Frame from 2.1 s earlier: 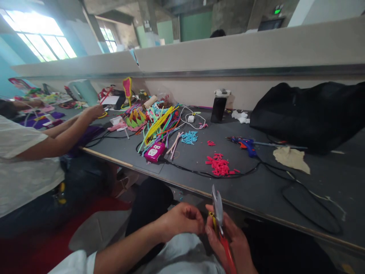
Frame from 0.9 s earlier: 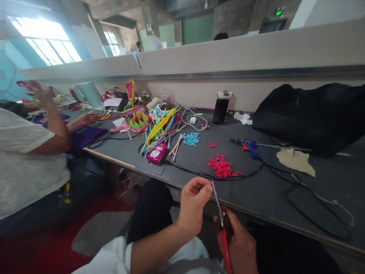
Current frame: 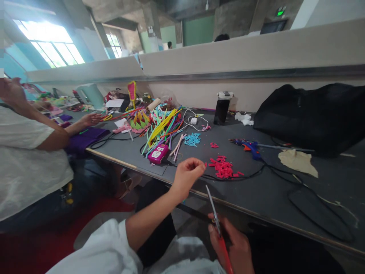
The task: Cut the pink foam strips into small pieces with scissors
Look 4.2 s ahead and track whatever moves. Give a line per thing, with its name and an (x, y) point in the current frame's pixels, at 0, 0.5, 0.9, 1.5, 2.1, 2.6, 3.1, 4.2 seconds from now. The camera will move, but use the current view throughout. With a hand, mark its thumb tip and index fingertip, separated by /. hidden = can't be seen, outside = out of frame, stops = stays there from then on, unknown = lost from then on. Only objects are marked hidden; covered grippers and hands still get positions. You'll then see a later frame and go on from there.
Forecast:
red-handled scissors: (219, 231) (204, 233) (206, 232) (213, 229) (226, 227) (225, 226) (224, 226) (221, 227)
small pink foam piece: (206, 164) (216, 145) hidden hidden hidden hidden hidden hidden
small pink foam piece: hidden hidden hidden (219, 150) (213, 181) (213, 182) (213, 182) (209, 185)
left hand: (205, 166)/(204, 169) (214, 146)/(215, 147) (220, 152)/(221, 152) (218, 152)/(218, 155) (214, 183)/(213, 188) (214, 185)/(213, 188) (213, 185)/(213, 189) (210, 187)/(210, 192)
right hand: (211, 227)/(210, 217) (205, 234)/(199, 220) (206, 234)/(201, 221) (210, 227)/(209, 216) (220, 222)/(225, 208) (220, 222)/(222, 208) (221, 224)/(221, 210) (219, 226)/(218, 213)

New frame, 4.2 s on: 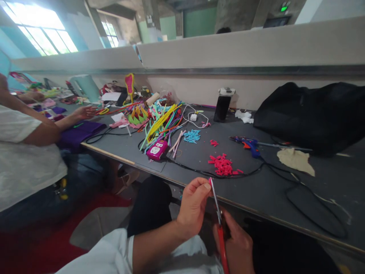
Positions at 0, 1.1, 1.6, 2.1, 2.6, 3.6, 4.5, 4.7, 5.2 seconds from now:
red-handled scissors: (220, 224) (220, 231) (227, 225) (218, 222) (220, 223) (220, 224) (219, 229) (222, 226) (228, 225)
small pink foam piece: (210, 182) hidden (208, 207) (206, 181) (208, 183) (205, 186) hidden hidden (209, 216)
left hand: (211, 185)/(210, 189) (207, 227)/(207, 230) (206, 210)/(206, 213) (207, 185)/(205, 187) (209, 186)/(207, 189) (207, 192)/(206, 194) (207, 230)/(204, 230) (206, 227)/(209, 230) (207, 218)/(208, 221)

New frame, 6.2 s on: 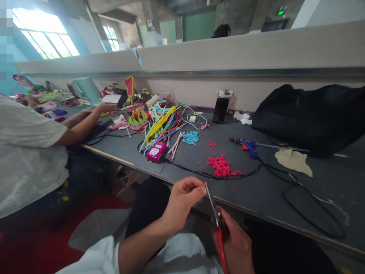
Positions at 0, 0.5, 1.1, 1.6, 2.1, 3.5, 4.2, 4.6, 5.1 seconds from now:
red-handled scissors: (218, 225) (219, 225) (213, 229) (215, 229) (216, 230) (214, 225) (219, 224) (227, 220) (226, 216)
small pink foam piece: (205, 184) (206, 182) (210, 142) hidden hidden hidden hidden hidden hidden
small pink foam piece: hidden hidden hidden hidden hidden (209, 155) (213, 153) (214, 158) (218, 177)
left hand: (208, 189)/(205, 192) (208, 184)/(204, 188) (209, 143)/(209, 144) (210, 151)/(213, 151) (210, 158)/(213, 159) (205, 156)/(210, 157) (211, 154)/(211, 156) (215, 160)/(212, 161) (217, 180)/(216, 181)
right hand: (217, 222)/(216, 208) (216, 223)/(216, 211) (211, 224)/(206, 214) (211, 223)/(207, 214) (211, 224)/(207, 215) (209, 223)/(207, 215) (211, 222)/(210, 212) (218, 215)/(220, 205) (221, 212)/(224, 203)

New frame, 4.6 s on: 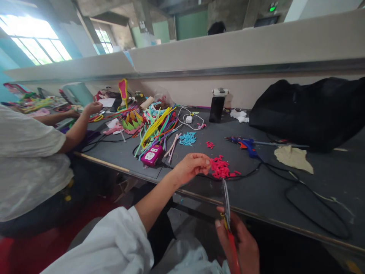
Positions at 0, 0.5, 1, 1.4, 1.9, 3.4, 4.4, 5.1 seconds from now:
small pink foam piece: (211, 161) (216, 182) (215, 184) (215, 183) (211, 185) hidden hidden hidden
small pink foam piece: hidden (204, 158) (204, 158) (204, 158) (204, 158) (204, 159) (206, 157) (222, 197)
left hand: (212, 164)/(209, 165) (215, 186)/(214, 187) (216, 187)/(214, 188) (217, 187)/(214, 189) (211, 185)/(209, 188) (202, 162)/(203, 161) (207, 161)/(204, 162) (223, 201)/(221, 202)
right hand: (218, 223)/(220, 211) (221, 219)/(224, 208) (221, 222)/(224, 209) (221, 224)/(222, 208) (218, 225)/(218, 211) (219, 222)/(218, 209) (221, 220)/(224, 206) (225, 224)/(230, 205)

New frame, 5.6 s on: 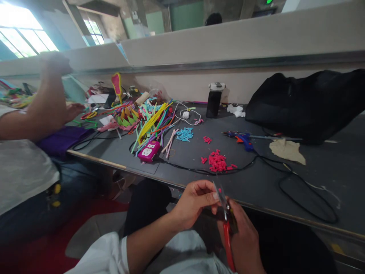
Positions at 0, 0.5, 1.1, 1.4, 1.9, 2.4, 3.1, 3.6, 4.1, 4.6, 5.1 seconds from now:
red-handled scissors: (225, 216) (224, 218) (225, 219) (223, 218) (223, 218) (223, 219) (227, 223) (211, 234) (219, 223) stops
small pink foam piece: (219, 191) (217, 190) (216, 193) (215, 190) (214, 192) (214, 193) (209, 196) (209, 194) (209, 192) (210, 190) (212, 192)
left hand: (222, 196)/(219, 196) (219, 195)/(217, 196) (218, 196)/(214, 199) (216, 194)/(213, 194) (216, 195)/(212, 197) (216, 196)/(213, 197) (210, 200)/(209, 201) (205, 224)/(205, 230) (205, 223)/(210, 225) (211, 194)/(209, 196) (215, 197)/(212, 200)
right hand: (222, 217)/(225, 198) (221, 217)/(223, 199) (222, 218)/(223, 202) (221, 218)/(221, 199) (222, 217)/(222, 203) (222, 217)/(221, 202) (222, 215)/(219, 204) (215, 230)/(203, 209) (214, 218)/(212, 202) (218, 219)/(218, 198) (218, 220)/(219, 203)

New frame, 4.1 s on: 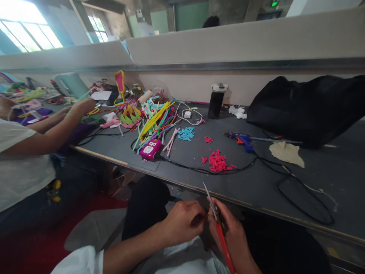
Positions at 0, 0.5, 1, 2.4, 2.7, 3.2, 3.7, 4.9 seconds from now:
red-handled scissors: (217, 221) (218, 218) (219, 219) (217, 221) (217, 222) (225, 221) (217, 226) (218, 217)
left hand: (203, 220)/(208, 222) (211, 191)/(209, 194) (215, 194)/(212, 198) (211, 195)/(208, 198) (210, 199)/(208, 201) (205, 203)/(204, 205) (203, 222)/(203, 222) (207, 190)/(204, 191)

